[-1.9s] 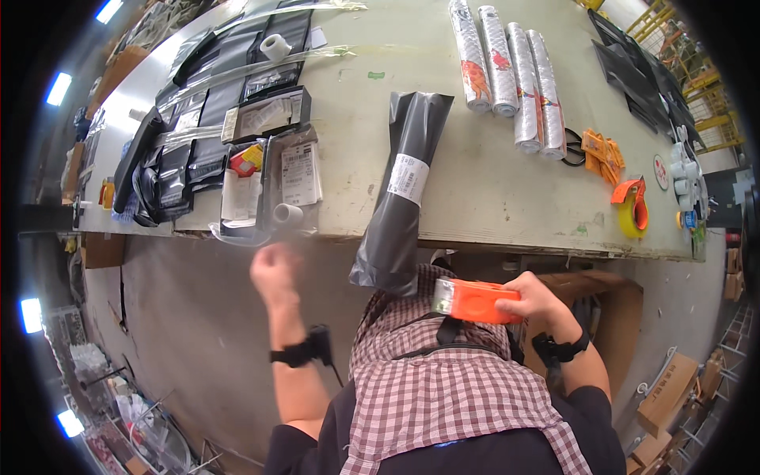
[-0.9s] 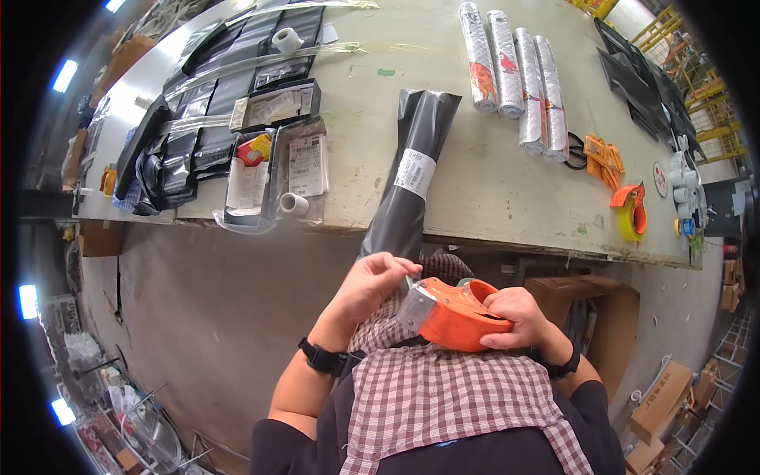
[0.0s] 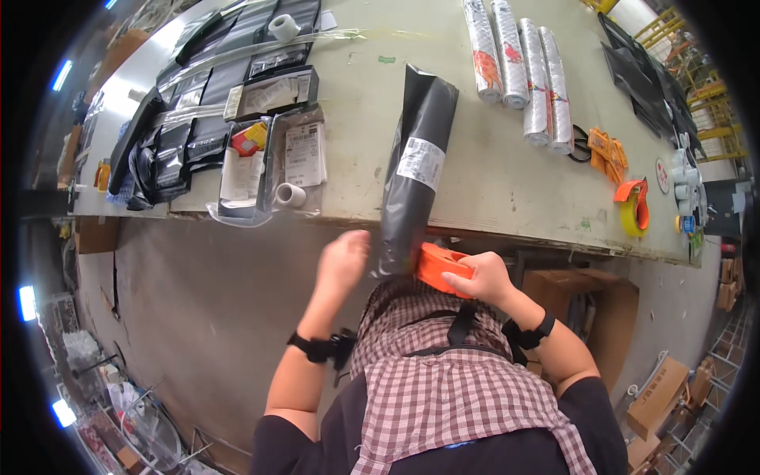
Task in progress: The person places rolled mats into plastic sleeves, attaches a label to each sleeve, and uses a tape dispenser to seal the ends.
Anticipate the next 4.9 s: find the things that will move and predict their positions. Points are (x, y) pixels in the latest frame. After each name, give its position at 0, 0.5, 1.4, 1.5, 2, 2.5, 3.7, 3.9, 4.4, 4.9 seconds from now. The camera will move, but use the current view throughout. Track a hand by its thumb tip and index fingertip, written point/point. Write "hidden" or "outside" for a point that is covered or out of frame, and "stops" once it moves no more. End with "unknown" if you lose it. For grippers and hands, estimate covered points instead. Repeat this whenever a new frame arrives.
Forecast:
orange tape dispenser: (444, 268) (363, 248) (586, 204) (580, 198) stops
black plastic sleeve with a mat and label: (418, 172) (359, 158) (444, 152) (431, 149) (470, 122) hidden hidden hidden hidden hidden
black plastic sleeve: hidden hidden hidden hidden hidden hidden (348, 71) (409, 121) (439, 84) (436, 70)
rolled silver mat with black and orange print: (482, 47) (482, 47) (482, 47) (482, 47) (482, 47) (482, 47) (474, 73) (493, 110) (520, 193) (500, 192)
left hand: (371, 232)/(363, 233) (360, 259)/(322, 232) (445, 252)/(435, 240) (444, 249)/(431, 238) (416, 261)/(414, 235) (343, 179)/(335, 185) (439, 133)/(427, 137) (484, 223)/(474, 216) (445, 153)/(455, 124) (445, 126)/(445, 122)
right hand: (449, 273)/(458, 272) (382, 249)/(386, 249) (564, 219)/(581, 211) (520, 218)/(539, 200) (488, 196)/(483, 169) (459, 36)/(464, 17) (485, 154)/(502, 113) (500, 176)/(520, 148) (531, 292)/(537, 256) (512, 295)/(530, 257)

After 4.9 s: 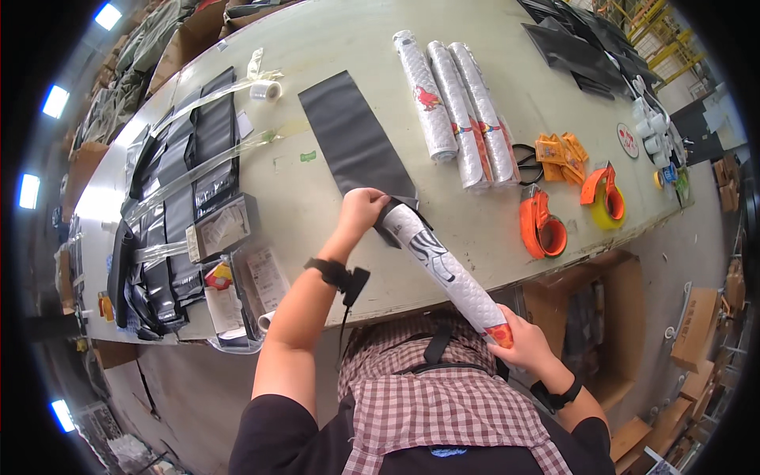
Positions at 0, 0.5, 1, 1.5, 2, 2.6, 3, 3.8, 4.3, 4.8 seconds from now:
black plastic sleeve: (359, 148) (353, 155) (378, 199) (378, 189) (378, 189) (378, 189) (378, 189) (370, 180) (374, 180) (371, 191)
rolled silver mat with black and orange print: (448, 271) (394, 248) (393, 277) hidden hidden hidden hidden hidden hidden hidden
small orange packet: hidden hidden hidden hidden hidden (593, 146) (417, 293) (406, 276) (405, 269) hidden
left hand: (386, 203)/(386, 198) (370, 233)/(351, 204) (380, 296)/(382, 297) (381, 301)/(376, 307) (246, 299)/(239, 298) (239, 299)/(235, 300) (390, 293)/(388, 275) (395, 266)/(388, 266) (392, 261)/(387, 265) (380, 269)/(368, 250)
right hand: (490, 349)/(501, 306) (408, 275)/(427, 255) (426, 281)/(427, 278) (558, 157)/(554, 139) (567, 159)/(569, 149) (585, 165)/(583, 158) (424, 303)/(428, 300) (410, 277)/(405, 264) (408, 259)/(407, 254) (412, 269)/(413, 269)

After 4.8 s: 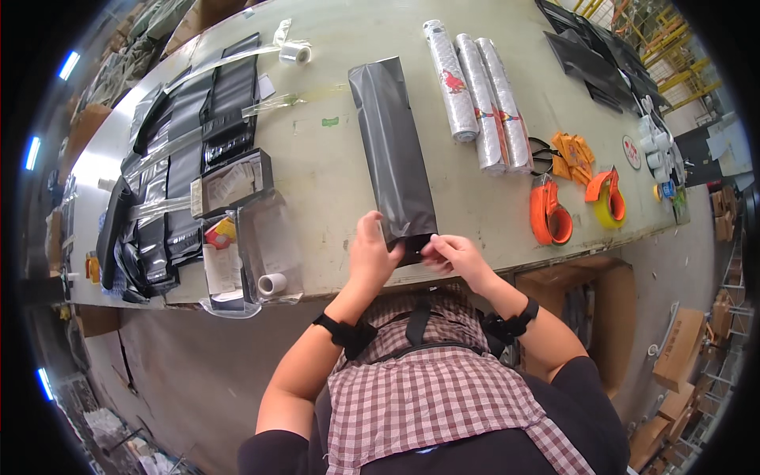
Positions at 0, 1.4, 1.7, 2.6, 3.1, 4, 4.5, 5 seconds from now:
black plastic sleeve: (393, 157) (398, 154) (413, 126) (384, 165) stops
white shipping label: hidden hidden hidden (275, 226) (281, 233) (380, 208) stops
left hand: (394, 235)/(385, 212) (387, 244)/(389, 243) (400, 168)/(394, 173) (291, 226)/(278, 223) (291, 228)/(282, 234) (383, 256)/(385, 254) stops
right hand: (428, 236)/(426, 238) (433, 238)/(433, 234) (464, 155)/(470, 156) (430, 236)/(423, 209) (414, 231)/(405, 227) (393, 180)/(390, 177) stops

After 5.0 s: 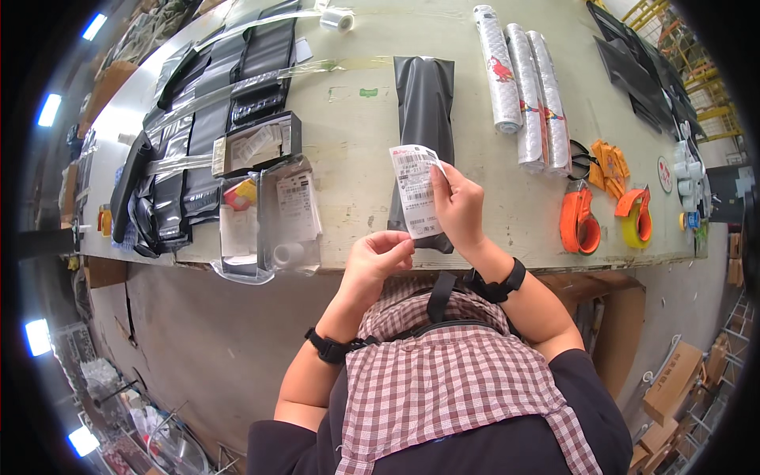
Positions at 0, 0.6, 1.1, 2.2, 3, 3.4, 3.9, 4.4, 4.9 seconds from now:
orange tape dispenser: (579, 221) (579, 221) (579, 221) (579, 221) (579, 208) (570, 222) (464, 327) (450, 312) (396, 316)
black plastic sleeve: (424, 142) (424, 142) (424, 142) (424, 142) (412, 161) (408, 193) (423, 228) (423, 220) (367, 211)
white shipping label: (417, 191) (399, 199) (403, 207) (489, 171) (410, 160) (411, 207) (418, 242) (422, 234) hidden
left hand: (409, 238)/(410, 239) (408, 234)/(407, 234) (381, 243)/(382, 243) (320, 336)/(320, 335) (423, 171)/(432, 138) (419, 192)/(404, 139) (435, 304)/(442, 302) (394, 294)/(387, 290) (341, 285)/(371, 284)
right hand: (434, 165)/(430, 160) (420, 195)/(425, 182) (440, 210)/(431, 214) (505, 160)/(494, 156) (550, 218)/(559, 215) (552, 245)/(565, 240) (486, 350)/(493, 331) (452, 314)/(469, 305) (404, 315)/(423, 309)

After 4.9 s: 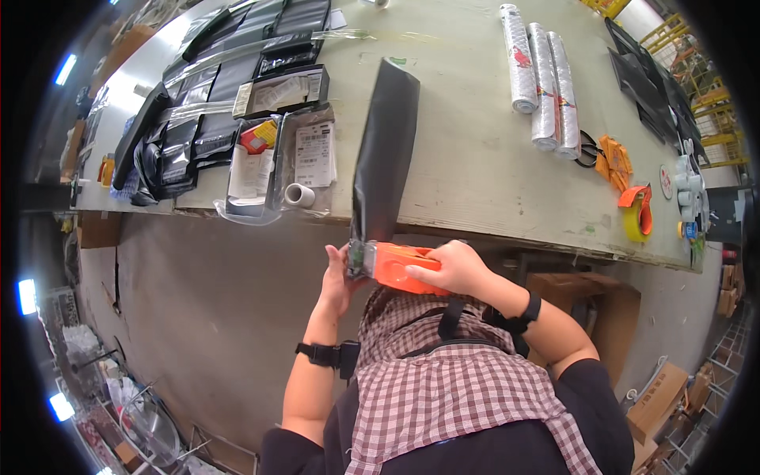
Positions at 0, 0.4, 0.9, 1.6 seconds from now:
orange tape dispenser: (406, 267) (452, 275) (563, 236) (599, 203)
black plastic sleeve: (382, 166) (390, 167) (399, 161) (471, 153)
left hand: (346, 241)/(375, 246) (363, 236)/(370, 244) (379, 249)/(364, 209) (385, 277)/(383, 246)
right hand: (413, 271)/(430, 270) (458, 275)/(471, 275) (570, 238)/(568, 249) (521, 221)/(498, 212)

